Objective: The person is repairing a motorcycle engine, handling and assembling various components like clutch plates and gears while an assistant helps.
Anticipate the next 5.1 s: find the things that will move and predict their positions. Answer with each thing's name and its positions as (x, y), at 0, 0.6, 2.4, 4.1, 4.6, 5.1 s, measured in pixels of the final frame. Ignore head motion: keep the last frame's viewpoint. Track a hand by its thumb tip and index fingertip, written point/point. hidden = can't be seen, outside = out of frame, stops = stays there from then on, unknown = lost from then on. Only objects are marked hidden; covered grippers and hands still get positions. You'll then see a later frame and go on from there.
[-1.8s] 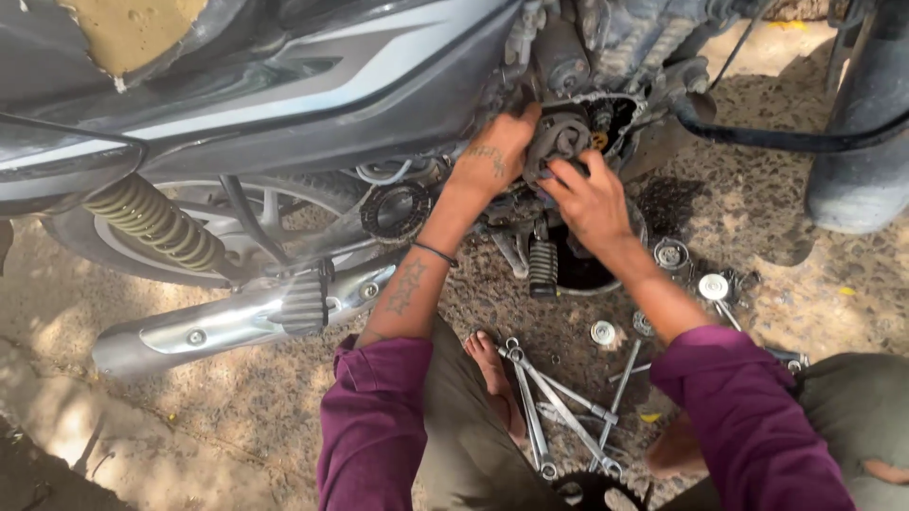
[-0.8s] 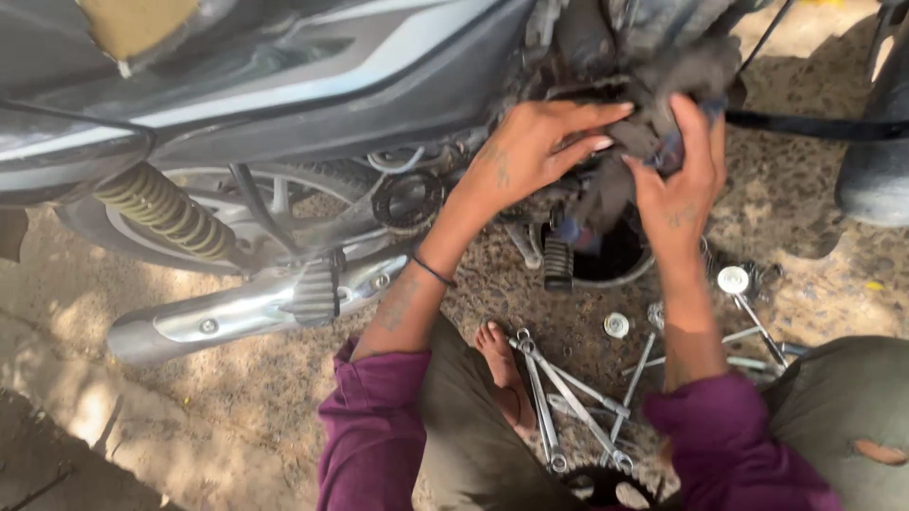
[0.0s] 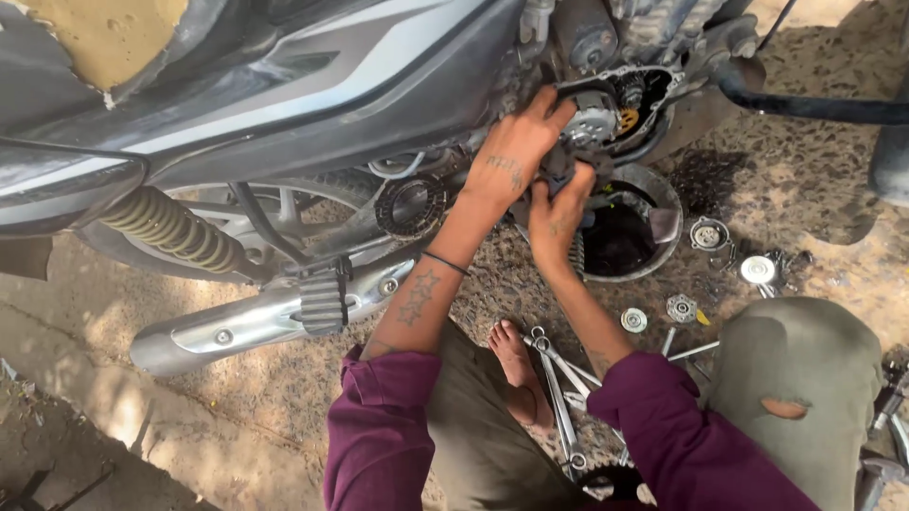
dark grey cloth rag: (568, 166) (608, 140) hidden (680, 172) (698, 228) (654, 234)
right hand: (540, 181)/(567, 163) (561, 175)/(586, 143) unknown

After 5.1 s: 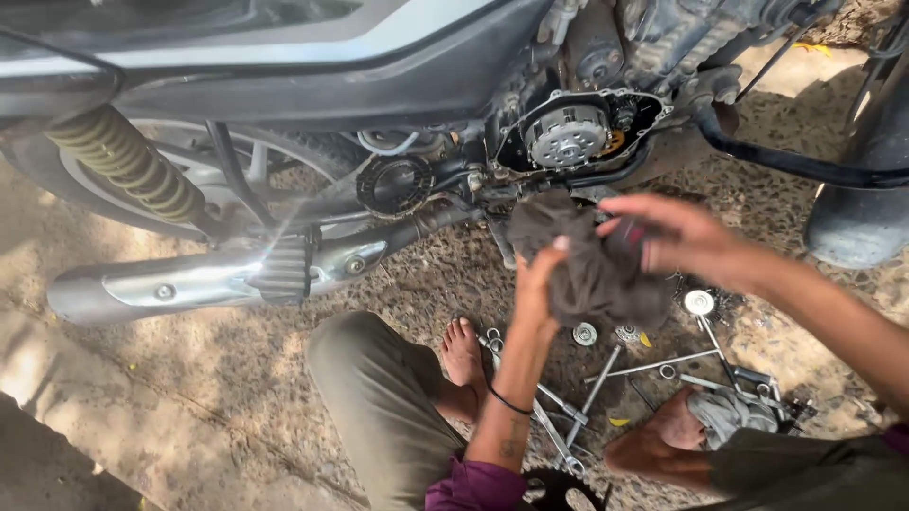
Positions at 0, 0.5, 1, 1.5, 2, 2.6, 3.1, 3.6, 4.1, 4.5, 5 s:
dark grey cloth rag: (594, 265) (737, 220) (623, 256) (603, 247) (610, 256) (606, 289) (598, 287) (586, 291) (586, 297) (607, 286) (658, 253)
black clutch friction plate ring: (393, 185) (393, 185) (393, 185) (393, 185) (393, 185) (393, 185) (393, 185) (393, 185) (389, 191) (377, 215) (579, 251)
left hand: (578, 250)/(576, 231) (680, 324)/(667, 233) (608, 248)/(629, 229) (591, 267)/(577, 243) (591, 261)/(604, 224) (582, 249)/(575, 220) (409, 240)/(385, 224) (404, 221)/(387, 203) (399, 220)/(388, 207) (370, 245)/(365, 232) (547, 244)/(551, 241)
right hand: (633, 263)/(609, 213) (732, 162)/(693, 164) (641, 245)/(619, 215) (628, 259)/(604, 215) (604, 256)/(620, 237) (597, 310)/(572, 224) (599, 292)/(583, 234) (594, 303)/(568, 240) (593, 310)/(559, 250) (605, 297)/(570, 237) (635, 251)/(622, 192)

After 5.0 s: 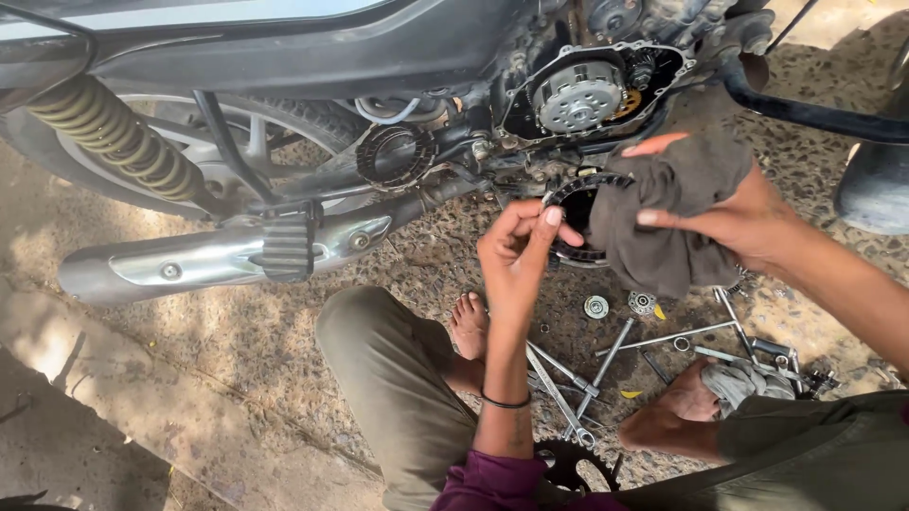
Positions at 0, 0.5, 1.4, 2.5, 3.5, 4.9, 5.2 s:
dark grey cloth rag: (668, 213) (768, 113) (751, 123) (568, 373) stops
black clutch friction plate ring: (587, 220) (581, 150) (591, 110) (587, 104) (590, 111) (586, 112) (582, 100)
left hand: (551, 210)/(555, 207) (551, 163)/(550, 156) (562, 134)/(558, 130) (557, 127)/(552, 125) (559, 130)/(538, 122) (559, 129)/(533, 117) (555, 122)/(533, 110)
right hand: (645, 216)/(632, 154) (761, 88)/(812, 48) (737, 117)/(786, 74) (587, 391)/(553, 358) (630, 97)/(641, 96) (621, 100)/(643, 86) (617, 100)/(639, 75)

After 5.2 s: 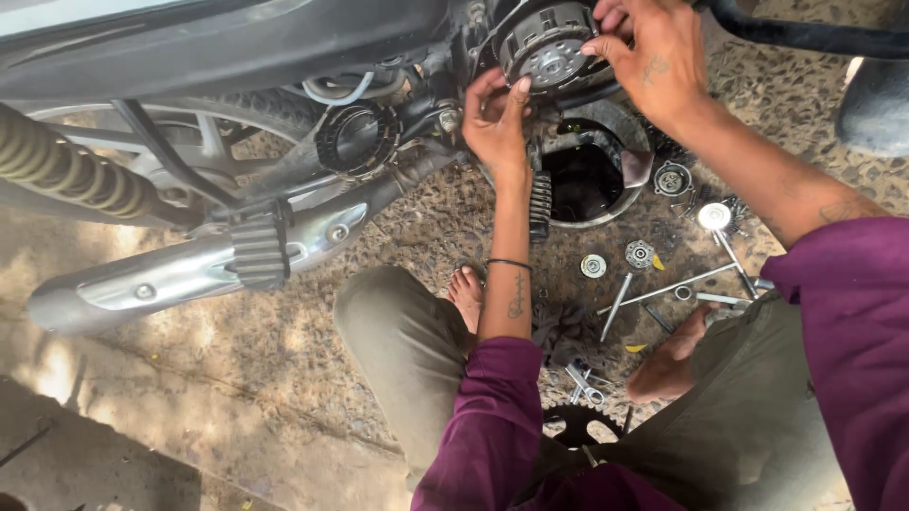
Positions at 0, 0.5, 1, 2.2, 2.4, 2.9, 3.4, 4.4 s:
left hand: (525, 86)/(501, 76) (526, 95)/(505, 81) (529, 94)/(520, 86) (525, 100)/(521, 96) stops
right hand: (588, 56)/(608, 27) (570, 56)/(600, 25) (569, 53)/(591, 18) (578, 64)/(604, 23) (578, 68)/(603, 27) (574, 66)/(606, 33) (575, 69)/(607, 31) (589, 61)/(609, 31)

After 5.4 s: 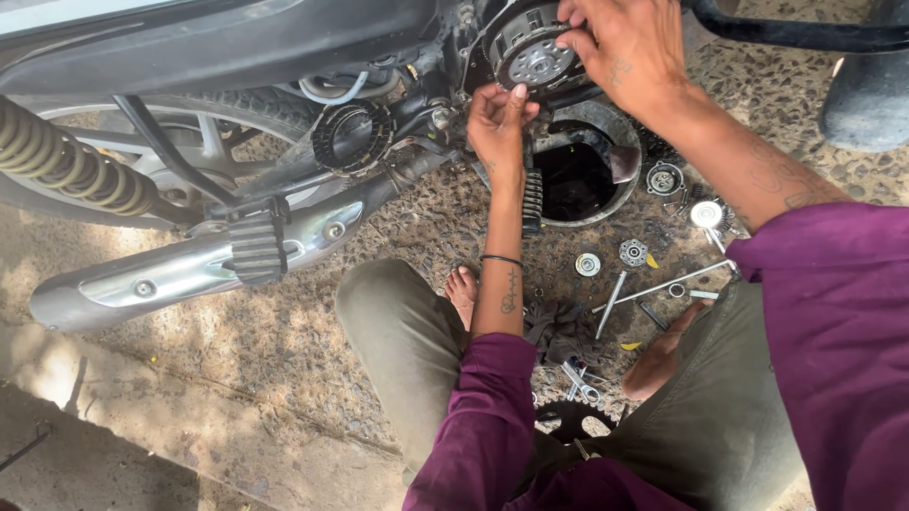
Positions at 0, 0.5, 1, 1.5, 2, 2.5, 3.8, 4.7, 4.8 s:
right hand: (567, 37)/(576, 21) (570, 37)/(590, 22) (573, 41)/(593, 26) (577, 37)/(597, 23) (574, 43)/(594, 27) (577, 42)/(597, 25) (578, 45)/(597, 30) (576, 46)/(593, 36) (577, 48)/(593, 37)

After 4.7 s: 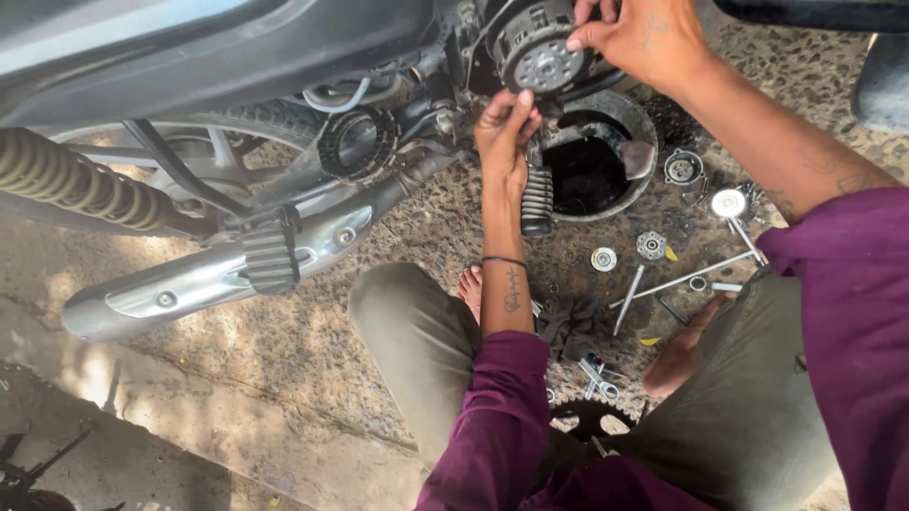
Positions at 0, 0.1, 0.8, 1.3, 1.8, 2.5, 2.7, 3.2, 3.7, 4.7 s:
black clutch friction plate ring: (547, 64) (545, 67) (546, 71) (543, 75) (542, 78) (543, 84) (545, 92) (597, 106) (616, 118) (609, 127)
silver splined clutch hub: (547, 64) (545, 67) (543, 69) (539, 70) (536, 71) (536, 73) (537, 82) (593, 102) (616, 120) (607, 127)
left hand: (525, 96)/(519, 93) (525, 98)/(520, 93) (526, 102)/(521, 92) (523, 103)/(518, 94) (522, 106)/(513, 96) (522, 107)/(511, 99) (522, 114)/(511, 103) (555, 131)/(546, 122) (573, 153)/(560, 144) (575, 158)/(567, 136)
right hand: (570, 41)/(587, 29) (571, 42)/(587, 30) (576, 50)/(587, 34) (570, 52)/(572, 24) (574, 60)/(559, 46) (581, 70)/(576, 65) (584, 85)/(577, 78) (645, 88)/(647, 69) (659, 97)/(653, 71) (640, 100)/(631, 72)

